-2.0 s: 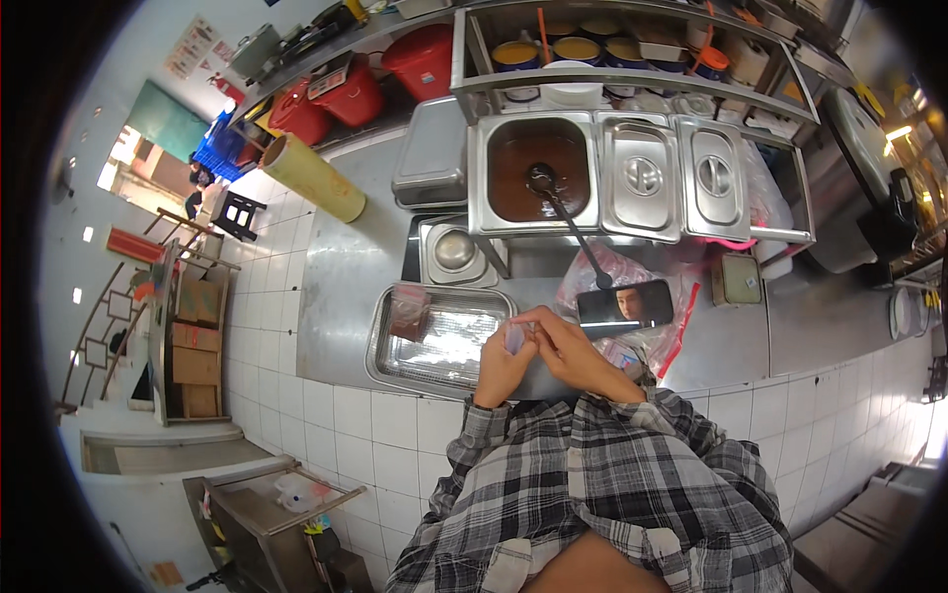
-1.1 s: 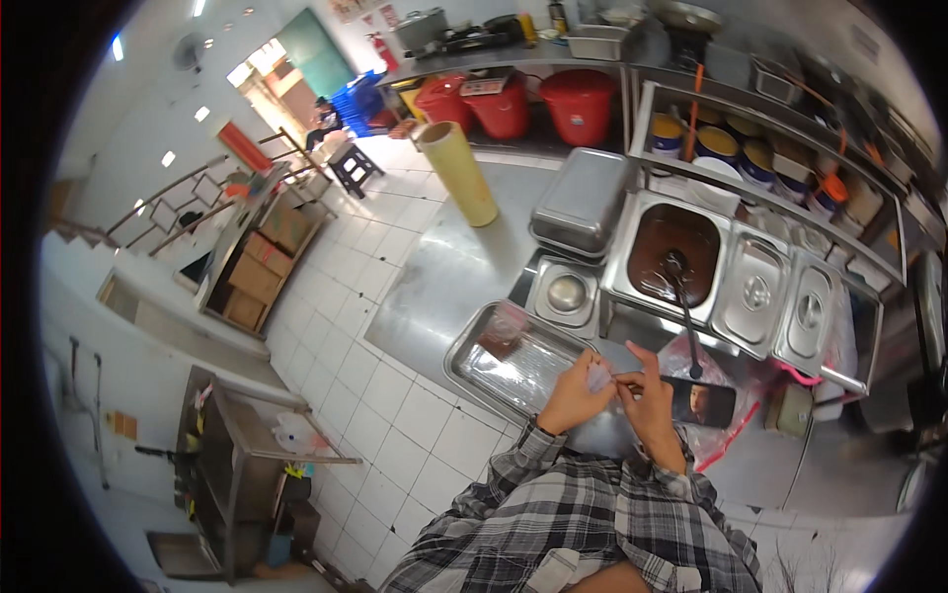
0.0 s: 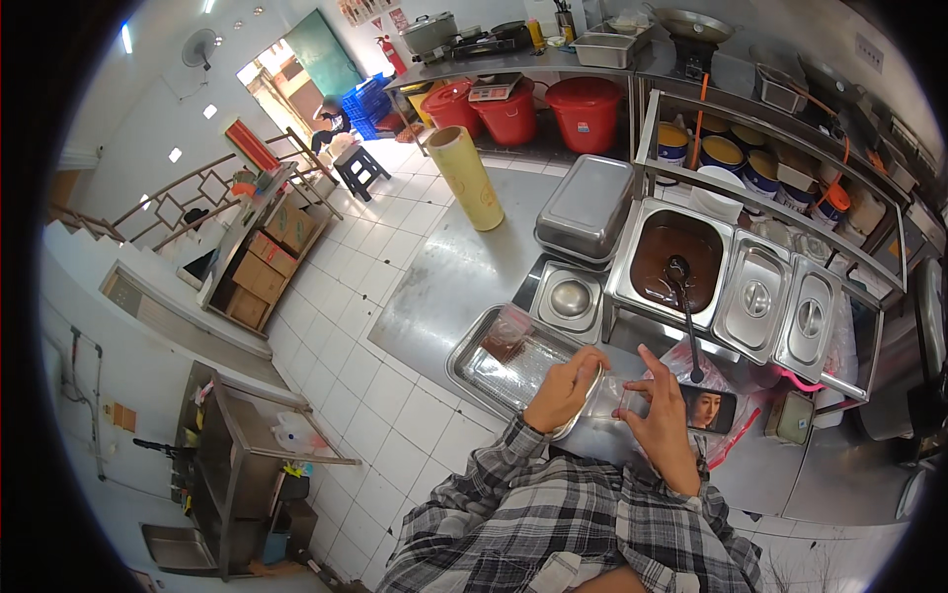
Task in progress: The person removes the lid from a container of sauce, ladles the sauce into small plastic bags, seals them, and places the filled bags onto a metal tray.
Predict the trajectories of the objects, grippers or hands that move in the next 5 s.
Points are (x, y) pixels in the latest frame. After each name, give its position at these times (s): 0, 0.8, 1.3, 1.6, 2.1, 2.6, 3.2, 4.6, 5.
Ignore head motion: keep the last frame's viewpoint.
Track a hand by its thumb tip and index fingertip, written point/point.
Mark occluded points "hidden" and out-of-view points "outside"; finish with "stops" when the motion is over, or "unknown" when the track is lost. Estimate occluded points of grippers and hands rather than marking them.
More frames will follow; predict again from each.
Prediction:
small clear plastic zip bag: (607, 396) (612, 397) (589, 377) (612, 384) (611, 384) (603, 380) (606, 346) (646, 254) (647, 259)
black long-handled ladle: (686, 310) (686, 310) (686, 310) (686, 310) (686, 310) (683, 303) (698, 281) (757, 241) (765, 241)
left hand: (601, 365)/(607, 355) (623, 416)/(631, 373) (607, 393)/(603, 351) (621, 400)/(623, 361) (620, 399)/(620, 359) (617, 399)/(615, 358) (618, 366)/(617, 320) (662, 268)/(639, 228) (663, 273)/(640, 235)
right hand: (618, 414)/(644, 350) (625, 398)/(640, 355) (730, 415)/(759, 394) (698, 428)/(716, 389) (709, 423)/(736, 392) (683, 354)/(687, 319) (722, 301)/(720, 277) (782, 269)/(790, 268) (792, 269)/(802, 268)

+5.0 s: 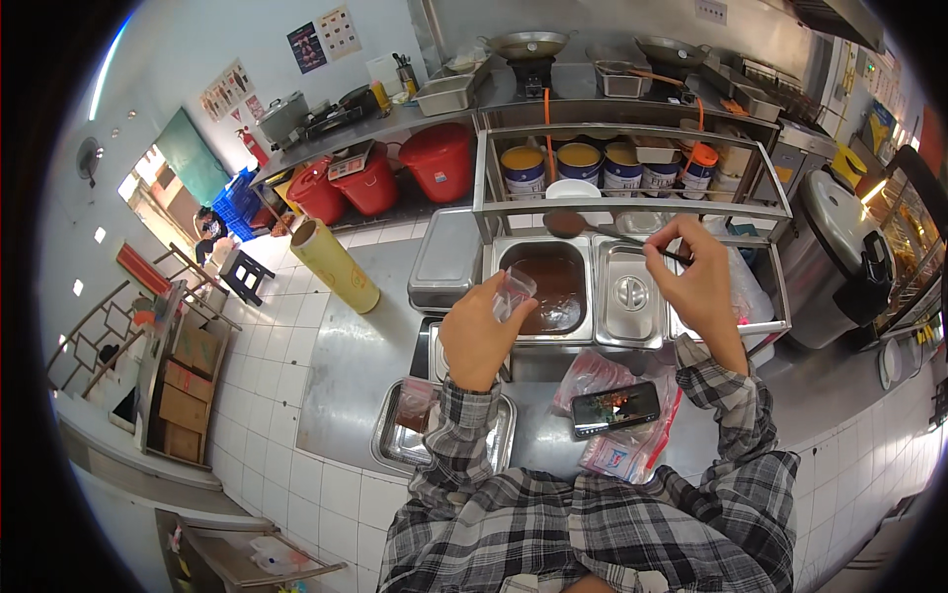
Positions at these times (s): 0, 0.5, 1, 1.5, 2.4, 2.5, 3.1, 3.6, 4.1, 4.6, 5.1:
small clear plastic zip bag: (512, 294) (445, 454) (434, 573) (429, 581) (461, 433) (483, 419) (499, 395) (497, 394) (492, 396) (502, 392) (477, 373)
black long-handled ladle: (619, 236) (580, 299) (575, 332) (575, 332) (575, 332) (575, 332) (575, 332) (575, 332) (575, 332) (570, 317) (581, 289)
left hand: (532, 301)/(499, 273) (466, 444)/(441, 434) (447, 563)/(423, 563) (430, 571)/(416, 568) (473, 433)/(464, 418) (500, 420)/(491, 407) (516, 397)/(506, 381) (513, 392)/(502, 373) (508, 400)/(498, 386) (522, 399)/(503, 365) (496, 380)/(477, 344)
right hand: (656, 250)/(665, 246) (600, 305)/(601, 277) (457, 411)/(461, 407) (448, 469)/(454, 464) (618, 411)/(629, 402) (641, 403)/(652, 404) (691, 414)/(678, 414) (673, 425)/(661, 401) (691, 408)/(693, 402) (584, 365)/(587, 327) (598, 288)/(598, 278)

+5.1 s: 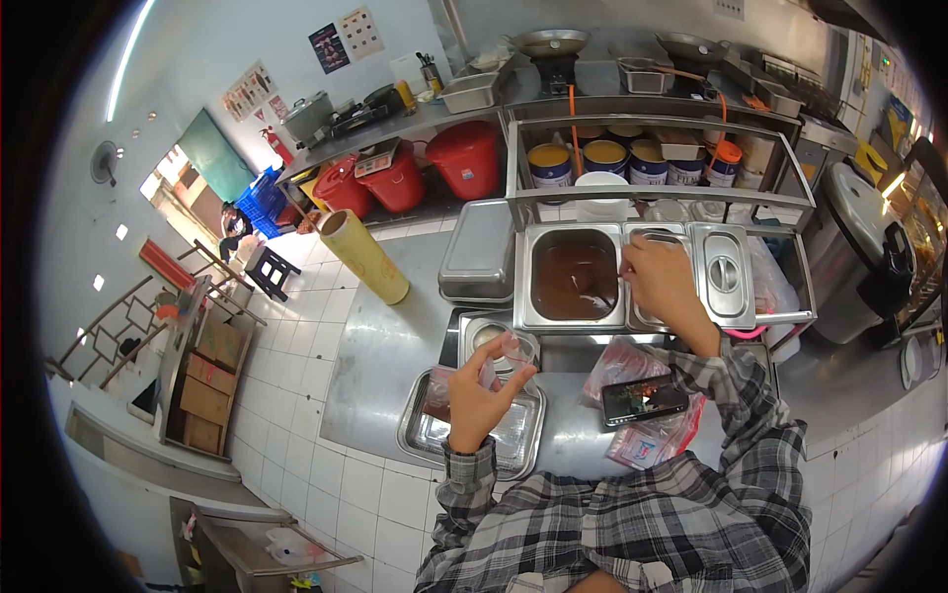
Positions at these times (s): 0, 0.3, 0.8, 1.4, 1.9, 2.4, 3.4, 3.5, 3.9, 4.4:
small clear plastic zip bag: (507, 360) (487, 324) (507, 281) (575, 251) (575, 238) (569, 238) (550, 240) (547, 241) (537, 257) (525, 315)
black long-handled ladle: (612, 277) (613, 306) (623, 263) (660, 196) (650, 193) (645, 187) (614, 204) (610, 205) (617, 213) (578, 300)
left hand: (526, 367)/(507, 331) (505, 334)/(487, 299) (526, 293)/(506, 257) (592, 259)/(574, 228) (597, 244)/(584, 214) (589, 238)/(573, 207) (570, 240)/(553, 211) (566, 243)/(550, 215) (557, 258)/(534, 228) (548, 318)/(513, 283)
right hand: (628, 277)/(628, 267) (617, 310)/(620, 305) (648, 281)/(652, 275) (697, 214)/(703, 205) (688, 212)/(694, 204) (684, 207)/(689, 198) (658, 212)/(657, 207) (655, 215)/(653, 206) (651, 226)/(653, 215) (551, 333)/(554, 288)

